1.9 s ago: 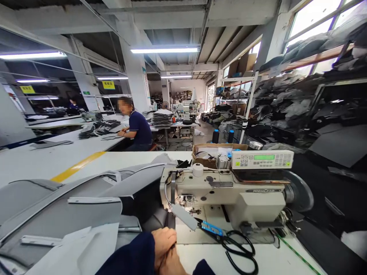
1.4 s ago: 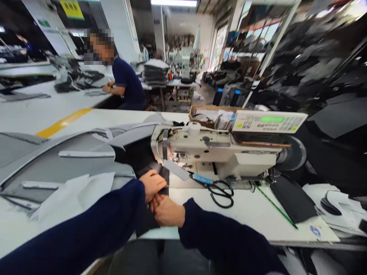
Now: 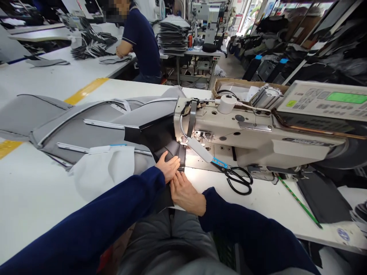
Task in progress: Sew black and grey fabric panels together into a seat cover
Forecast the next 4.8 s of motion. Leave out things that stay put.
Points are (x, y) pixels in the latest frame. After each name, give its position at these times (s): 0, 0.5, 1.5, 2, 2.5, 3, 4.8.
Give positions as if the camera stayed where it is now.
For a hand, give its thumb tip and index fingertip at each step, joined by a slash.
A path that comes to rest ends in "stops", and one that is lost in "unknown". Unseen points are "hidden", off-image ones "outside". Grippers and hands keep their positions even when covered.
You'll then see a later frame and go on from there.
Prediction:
grey and black fabric seat cover: (103, 137) (109, 129) (114, 131) (117, 128) (118, 128) (110, 127) (121, 127)
left hand: (174, 168)/(180, 166) (176, 156)/(181, 154) (173, 178)/(186, 165) (174, 153)/(169, 156) (178, 160)/(179, 155) (168, 164)/(176, 153) (181, 155)/(182, 150)
right hand: (173, 187)/(170, 178) (176, 176)/(172, 164) (173, 178)/(168, 165) (175, 169)/(168, 163) (168, 172)/(159, 165) (161, 182)/(166, 176) (174, 167)/(168, 166)

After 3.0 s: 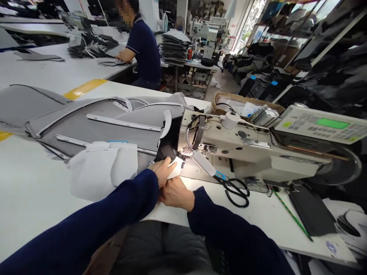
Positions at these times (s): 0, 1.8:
grey and black fabric seat cover: (109, 134) (120, 134)
left hand: (168, 174)/(176, 163) (180, 165)/(181, 159)
right hand: (159, 194)/(164, 187) (172, 178)/(166, 176)

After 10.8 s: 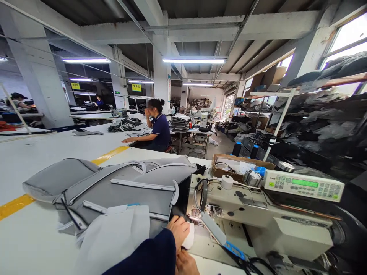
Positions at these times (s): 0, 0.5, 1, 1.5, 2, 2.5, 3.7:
right hand: (170, 257)/(167, 255) (168, 259)/(162, 250) (169, 261)/(163, 253) (162, 274)/(162, 260) (167, 274)/(165, 268) (168, 273)/(166, 269) (170, 263)/(167, 258)

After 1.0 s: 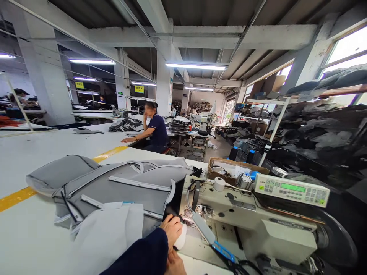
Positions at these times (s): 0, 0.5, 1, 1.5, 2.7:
right hand: (161, 261)/(155, 252) (152, 272)/(153, 258) (157, 272)/(156, 267) (158, 271)/(157, 268) (160, 262)/(158, 256)

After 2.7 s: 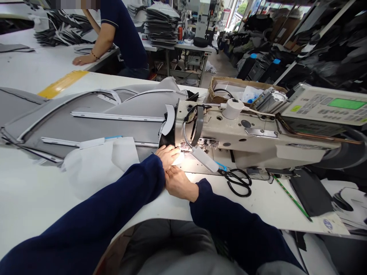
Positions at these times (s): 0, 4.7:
grey and black fabric seat cover: (97, 128) (81, 159)
right hand: (166, 178)/(163, 175) (181, 178)/(182, 181)

